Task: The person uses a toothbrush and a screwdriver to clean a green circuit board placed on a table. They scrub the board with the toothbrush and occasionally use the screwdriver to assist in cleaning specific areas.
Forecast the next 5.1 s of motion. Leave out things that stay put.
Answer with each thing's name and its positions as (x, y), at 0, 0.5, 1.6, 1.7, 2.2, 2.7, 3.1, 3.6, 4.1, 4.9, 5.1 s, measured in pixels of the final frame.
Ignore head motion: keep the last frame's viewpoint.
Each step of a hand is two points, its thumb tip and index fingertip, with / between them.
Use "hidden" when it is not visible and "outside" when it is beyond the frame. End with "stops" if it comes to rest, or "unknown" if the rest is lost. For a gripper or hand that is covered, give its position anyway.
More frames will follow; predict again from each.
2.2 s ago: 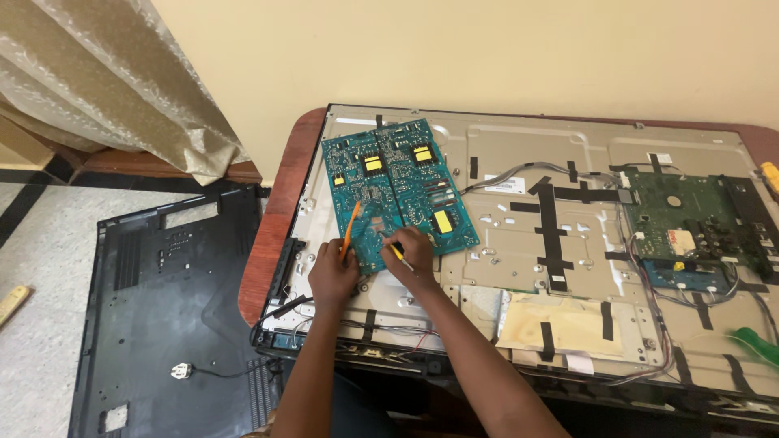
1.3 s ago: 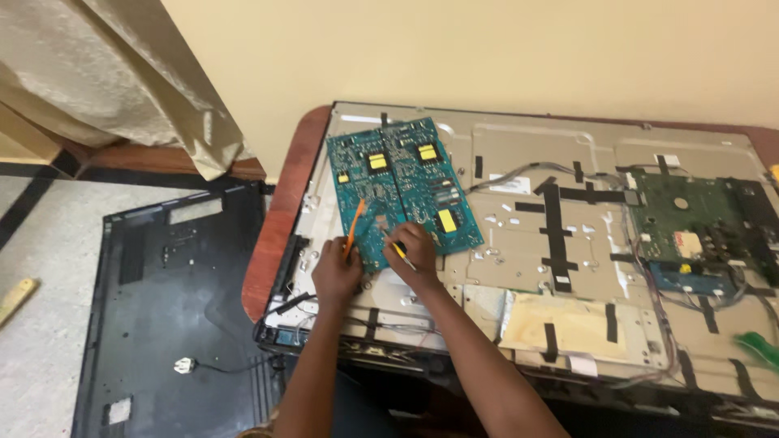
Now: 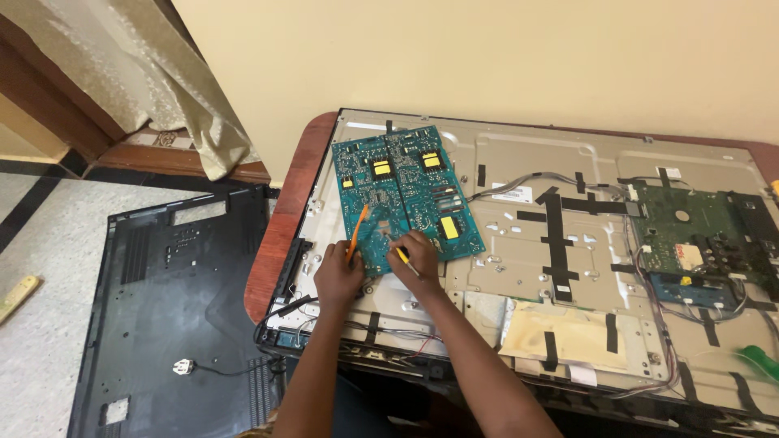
orange toothbrush: (355, 237) (355, 238) (364, 243) (377, 246) (372, 247) (379, 244) (386, 245) (384, 248) (382, 245) stops
small yellow screwdriver: (403, 255) (405, 256) (415, 253) (417, 256) (418, 261) (418, 260) (421, 258) (420, 260) (416, 257) stops
left hand: (358, 254)/(350, 246) (359, 254)/(350, 245) (361, 269)/(354, 253) (361, 272)/(360, 255) (359, 269)/(361, 259) (374, 262)/(373, 259) (405, 265)/(403, 247) (400, 268)/(400, 247) (399, 264)/(396, 250) (393, 264)/(384, 250) (390, 272)/(383, 260)
right hand: (392, 252)/(394, 247) (394, 250)/(397, 246) (409, 243)/(413, 240) (410, 245)/(414, 241) (410, 251)/(414, 248) (409, 253)/(414, 250) (412, 247)/(416, 243) stops

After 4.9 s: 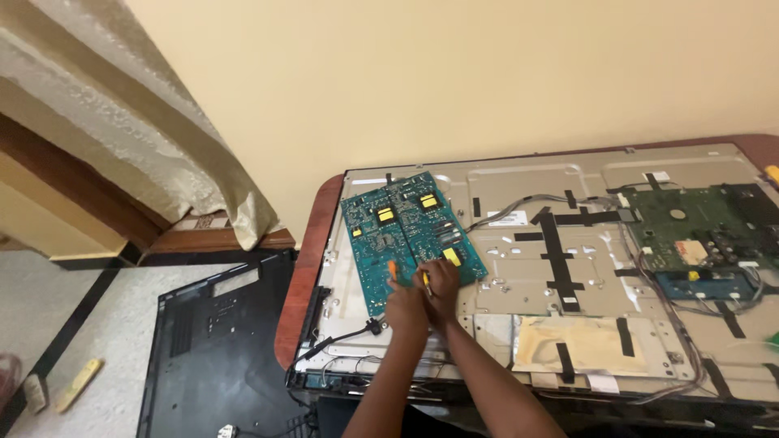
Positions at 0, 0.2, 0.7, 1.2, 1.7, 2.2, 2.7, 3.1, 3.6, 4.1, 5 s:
orange toothbrush: (394, 276) (396, 274) (388, 273) (386, 282) (385, 273) (398, 282) (397, 278) (406, 278) (364, 279) stops
small yellow screwdriver: (426, 280) (428, 278) (426, 274) (428, 282) (427, 282) (431, 288) (428, 280) (427, 283) (410, 283) (419, 281) (418, 278)
left hand: (410, 295)/(400, 283) (409, 303)/(401, 293) (415, 289)/(405, 294) (407, 300)/(399, 295) (400, 294)/(397, 294) (395, 301)/(394, 300) (393, 303)/(389, 286) (409, 304)/(406, 291) (367, 316)/(354, 285) stops
right hand: (417, 273)/(423, 271) (417, 272)/(423, 268) (418, 268)/(422, 264) (416, 273)/(421, 270) (419, 276)/(424, 272) (420, 275)/(424, 272) (418, 275)/(424, 270) (414, 276)/(420, 270) (406, 286)/(404, 273) (413, 282)/(411, 280) (427, 273)/(421, 276)

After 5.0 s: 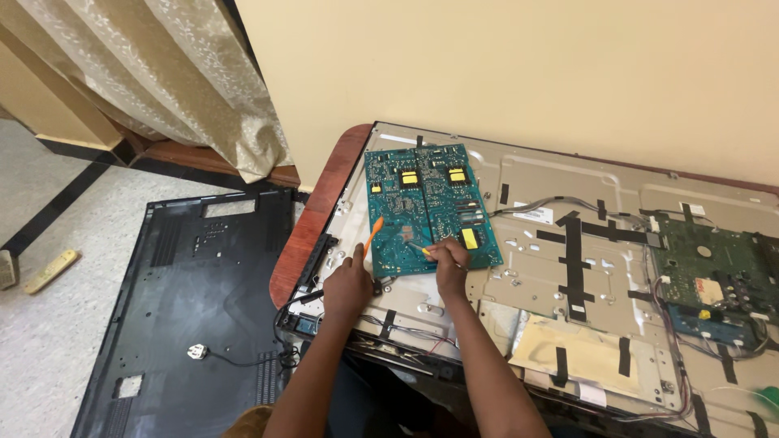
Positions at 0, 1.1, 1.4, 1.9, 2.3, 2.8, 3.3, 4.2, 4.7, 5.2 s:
small yellow screwdriver: (425, 252) (422, 250) (427, 263) (430, 255) (427, 258) (434, 259) (441, 227) (438, 229) (475, 207) (466, 219)
left hand: (363, 274)/(357, 245) (361, 273)/(357, 247) (362, 274)/(357, 249) (362, 273)/(357, 249) (361, 274)/(357, 249) (363, 273)/(356, 250) (362, 271)/(355, 259) (362, 268)/(357, 262) (363, 271)/(358, 266) (363, 265)/(359, 259)
right hand: (436, 250)/(428, 251) (424, 251)/(422, 246) (421, 252)/(424, 249) (423, 249)/(422, 240) (421, 252)/(421, 242) (425, 244)/(426, 237) (419, 231)/(420, 229) (418, 231)/(421, 231) (446, 212)/(447, 211) (441, 217)/(438, 214)

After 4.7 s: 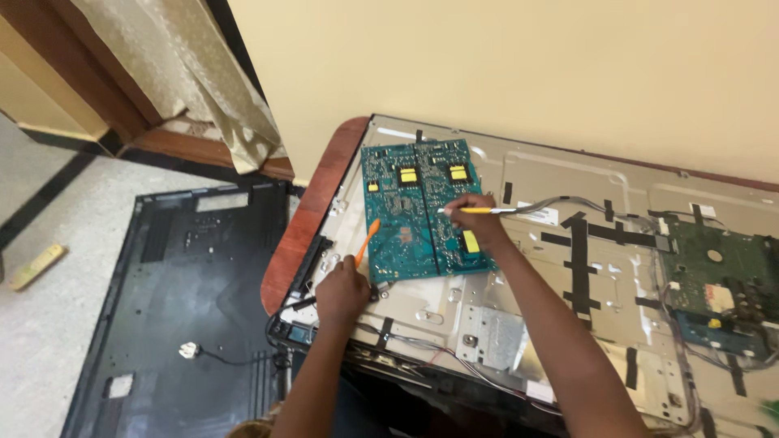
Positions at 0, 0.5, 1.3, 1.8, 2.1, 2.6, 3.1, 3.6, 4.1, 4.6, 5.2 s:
orange toothbrush: (365, 245) (367, 243) (365, 241) (368, 240) (373, 244) (379, 238) (405, 243) (412, 248) (410, 237) stops
small yellow screwdriver: (476, 211) (466, 222) (444, 227) (447, 226) stops
left hand: (357, 277)/(351, 271) (357, 270)/(352, 263) (357, 268)/(352, 260) (364, 263)/(355, 259) (367, 265)/(356, 240) (369, 261)/(361, 237) (403, 273)/(394, 239) (424, 267)/(406, 248) (429, 269)/(403, 243) (418, 276)/(402, 242) (412, 264)/(401, 240)
right hand: (445, 216)/(446, 214) (439, 219)/(436, 216) (422, 232)/(427, 232) (426, 232)/(428, 232) (424, 231)/(427, 233) (423, 234)/(428, 234) (426, 231)/(432, 232) stops

